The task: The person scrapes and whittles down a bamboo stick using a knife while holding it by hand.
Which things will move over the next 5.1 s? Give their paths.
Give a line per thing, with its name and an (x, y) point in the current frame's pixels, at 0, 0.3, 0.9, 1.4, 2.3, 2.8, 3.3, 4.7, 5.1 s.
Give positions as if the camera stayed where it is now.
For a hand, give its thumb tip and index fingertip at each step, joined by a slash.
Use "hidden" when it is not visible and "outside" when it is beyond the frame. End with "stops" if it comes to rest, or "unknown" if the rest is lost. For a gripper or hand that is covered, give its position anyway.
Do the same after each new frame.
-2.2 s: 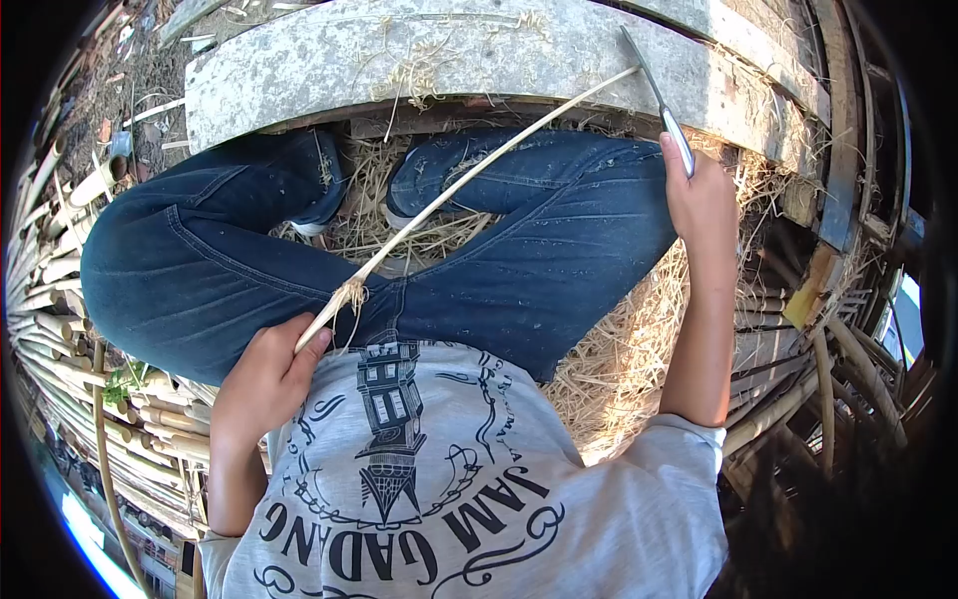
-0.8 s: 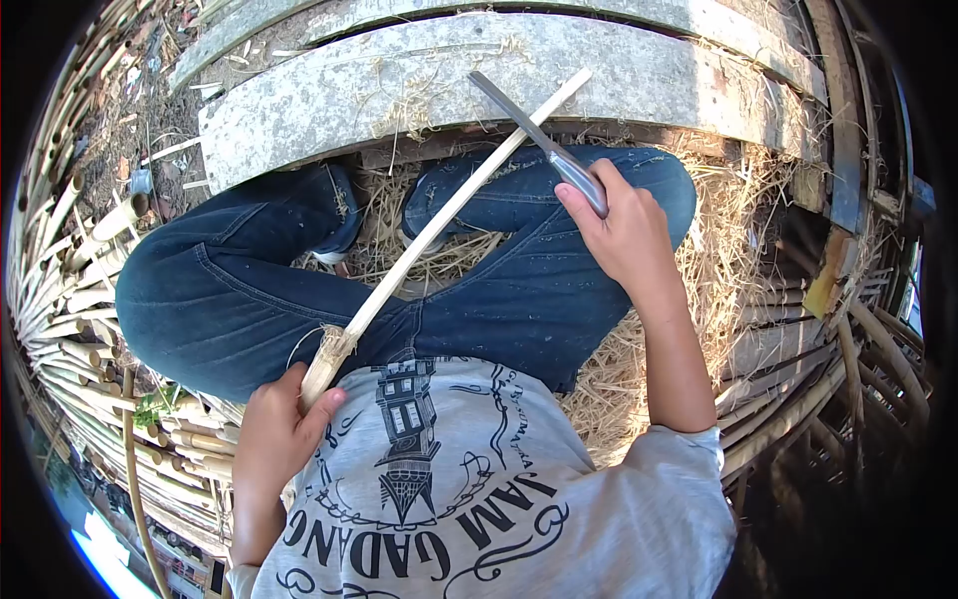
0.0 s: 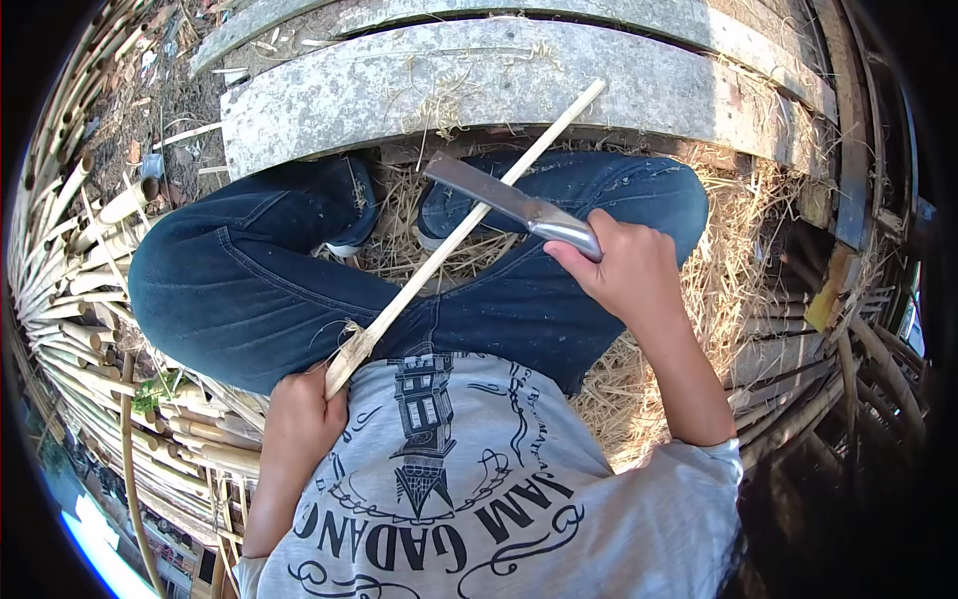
thin pale bamboo stick: (452, 241) (454, 241) (453, 244) (453, 244) (456, 238) (468, 225) (452, 231) (466, 176) (466, 181)
steel knife with tubular handle: (534, 214) (552, 186) (508, 235) (576, 169) (600, 159) (681, 115) (484, 210) (518, 193) (560, 150)
left hand: (335, 381)/(333, 384) (336, 382)/(332, 385) (334, 385)/(332, 381) (336, 383)/(330, 383) (334, 380)/(331, 381) (333, 378)/(333, 377) (351, 366)/(338, 376) (331, 332)/(314, 321) (332, 332)/(317, 323)
right hand: (548, 246)/(600, 245) (561, 228)/(609, 234) (527, 266)/(585, 250) (583, 202)/(635, 204) (611, 186)/(657, 177) (682, 143)/(713, 169) (496, 273)/(514, 248) (521, 281)/(546, 256) (578, 227)/(598, 206)

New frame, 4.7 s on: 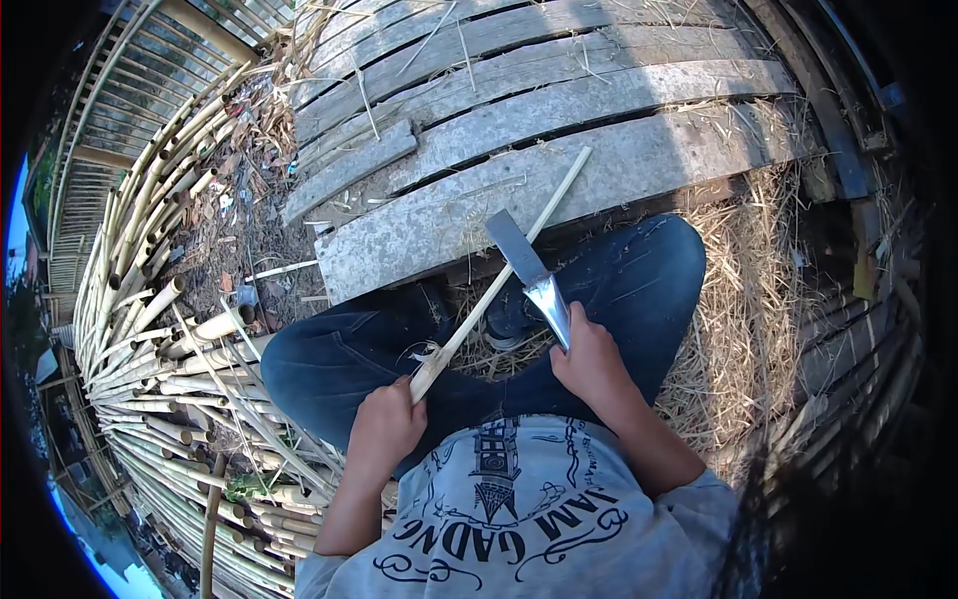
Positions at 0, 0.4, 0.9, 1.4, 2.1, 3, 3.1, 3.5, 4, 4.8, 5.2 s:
thin pale bamboo stick: (500, 280) (500, 283) (501, 280) (499, 284) (498, 280) (492, 281) (493, 280) (488, 280) (487, 277) (478, 293) (477, 301)
steel knife with tubular handle: (539, 283) (561, 243) (559, 263) (540, 309) (543, 296) (543, 290) (520, 322) (478, 329) (479, 336) (522, 324) (634, 213)
left hand: (420, 400)/(407, 394) (421, 400)/(409, 396) (421, 401)/(409, 388) (421, 401)/(407, 395) (423, 397)/(408, 390) (424, 395)/(411, 390) (423, 396)/(411, 389) (445, 381)/(414, 393) stops
right hand: (557, 346)/(571, 323) (590, 296)/(600, 275) (578, 327)/(590, 302) (562, 370)/(570, 344) (570, 354)/(576, 325) (562, 349)/(567, 322) (554, 370)/(554, 342) (507, 373)/(525, 361) (495, 365)/(517, 346) (528, 345)/(564, 313) (631, 226)/(660, 230)

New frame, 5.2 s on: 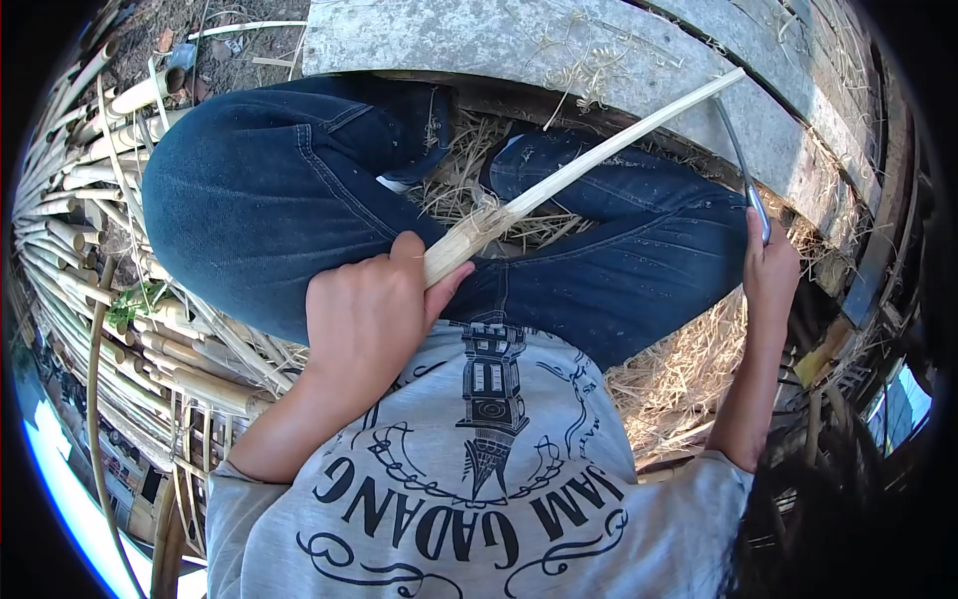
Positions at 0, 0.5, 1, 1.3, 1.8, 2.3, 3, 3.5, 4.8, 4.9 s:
thin pale bamboo stick: (573, 171) (576, 178) (570, 173) (573, 178) (571, 176) (570, 178) (582, 196) (549, 209) stops
steel knife with tubular handle: (751, 192) (716, 247) (617, 188) (682, 168) (670, 162) (738, 154) (724, 170) (693, 175) (606, 215) (610, 214)
left hand: (460, 271)/(402, 277) (476, 271)/(413, 277) (465, 272)/(407, 283) (467, 273)/(408, 285) (456, 279)/(400, 289) (456, 282)/(404, 286) (462, 325)/(424, 333) (418, 340)/(383, 341) (394, 334)/(363, 388) (393, 334)/(362, 387)
right hand: (749, 205)/(756, 223) (700, 266)/(699, 291) (610, 218)/(649, 234) (687, 194)/(712, 219) (670, 188)/(694, 216) (735, 170)/(736, 216) (725, 192)/(738, 222) (693, 200)/(712, 230) (620, 244)/(650, 260) (616, 240)/(648, 256)

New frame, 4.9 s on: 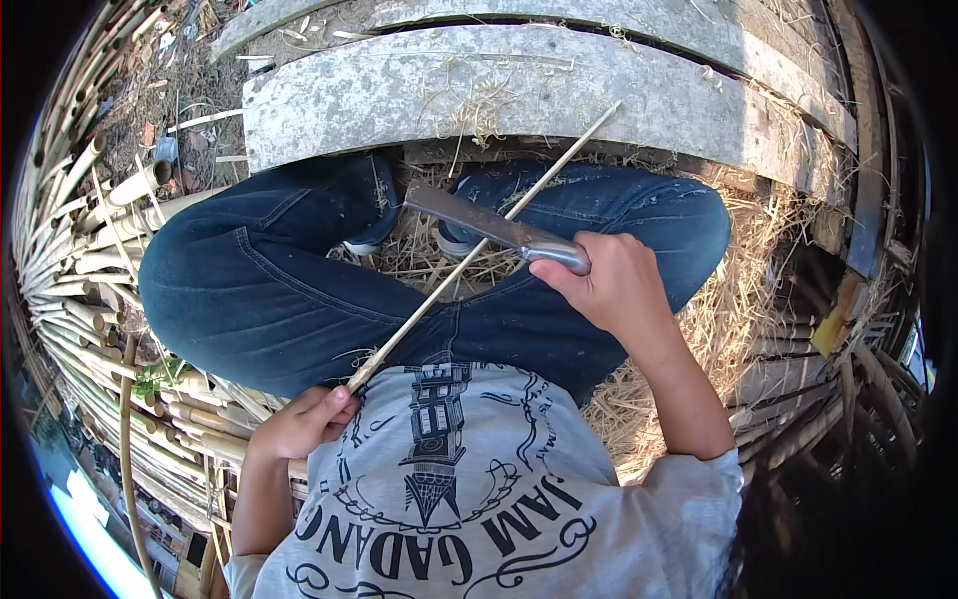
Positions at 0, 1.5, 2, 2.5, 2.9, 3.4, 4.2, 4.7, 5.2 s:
thin pale bamboo stick: (479, 247) (477, 245) (471, 243) (459, 247) (447, 284) (447, 284) (484, 252) (499, 230) (494, 239)
steel knife with tubular handle: (525, 241) (561, 231) (654, 155) (779, 223) (866, 312) (835, 331) (595, 226) (479, 301) (499, 289)
left hand: (343, 383)/(331, 429) (349, 385)/(331, 425) (344, 383)/(345, 424) (383, 437)/(328, 382) (658, 442)/(646, 386) (544, 477)/(563, 439) (331, 394)/(328, 391) (399, 373)/(385, 383) (398, 372)/(383, 382)
right hand: (528, 266)/(582, 271) (569, 263)/(619, 268) (653, 180)/(676, 216) (823, 207)/(794, 237) (911, 326)/(889, 351) (856, 329)/(837, 328) (578, 295)/(582, 289) (496, 337)/(541, 327) (503, 330)/(557, 320)

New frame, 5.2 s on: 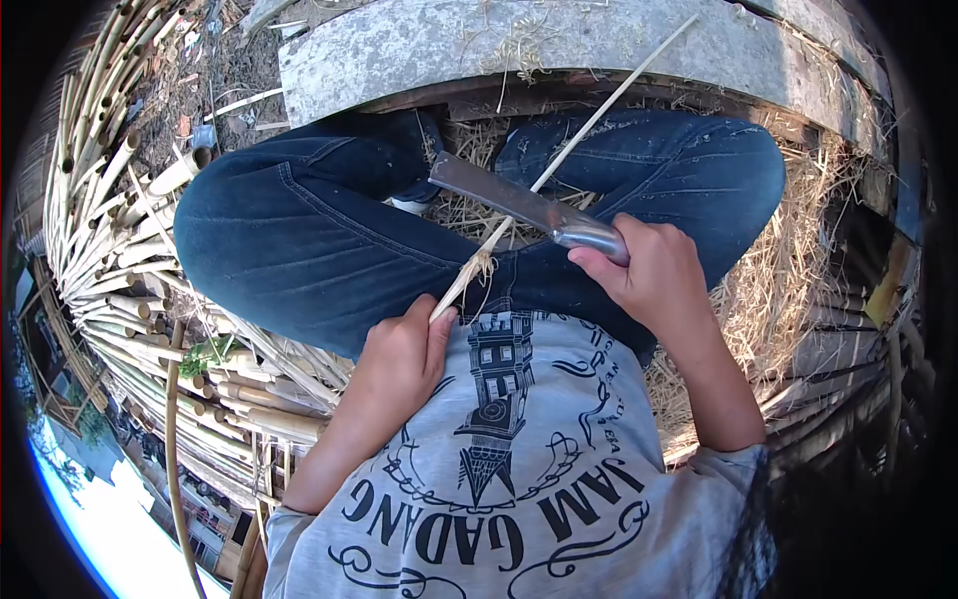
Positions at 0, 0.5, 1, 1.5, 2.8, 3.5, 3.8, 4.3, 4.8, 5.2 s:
thin pale bamboo stick: (548, 172) (548, 176) (519, 192) (528, 176) (516, 171) (525, 176) (524, 173) (524, 167) (523, 172) (532, 168)
steel knife with tubular handle: (557, 220) (580, 217) (755, 141) (583, 191) (632, 134) (633, 129) (659, 92) (675, 72) (677, 91) (691, 80)
left hand: (449, 312)/(434, 326) (449, 321)/(435, 332) (426, 335)/(415, 345) (440, 322)/(428, 333) (411, 335)/(403, 344) (410, 340)/(397, 343) (417, 340)/(390, 341) (403, 330)/(389, 326) (399, 332)/(390, 318) (400, 333)/(390, 316)
right hand: (563, 261)/(619, 256) (591, 251)/(653, 232) (751, 158)/(764, 200) (594, 231)/(655, 222) (633, 164)/(685, 181) (627, 164)/(661, 166) (662, 150)/(671, 158) (659, 134)/(667, 131) (665, 172)/(669, 157) (685, 160)/(681, 133)

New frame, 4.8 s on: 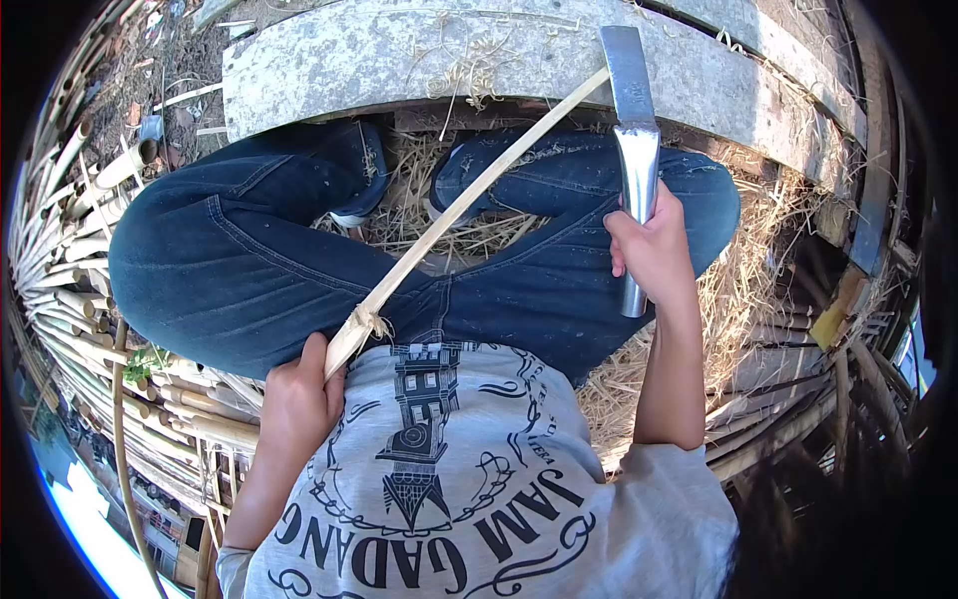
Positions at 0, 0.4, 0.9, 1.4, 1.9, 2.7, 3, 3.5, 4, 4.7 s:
steel knife with tubular handle: (638, 130) (654, 118) (637, 123) (591, 144) (627, 129) (561, 203) (625, 114) (486, 219) (530, 204) (560, 181)
right hand: (613, 213)/(619, 198) (635, 201)/(635, 171) (620, 221)/(614, 188) (593, 228)/(593, 201) (615, 212)/(621, 192) (558, 289)/(556, 253) (610, 205)/(612, 180) (515, 295)/(510, 261) (541, 289)/(541, 253) (550, 271)/(553, 246)

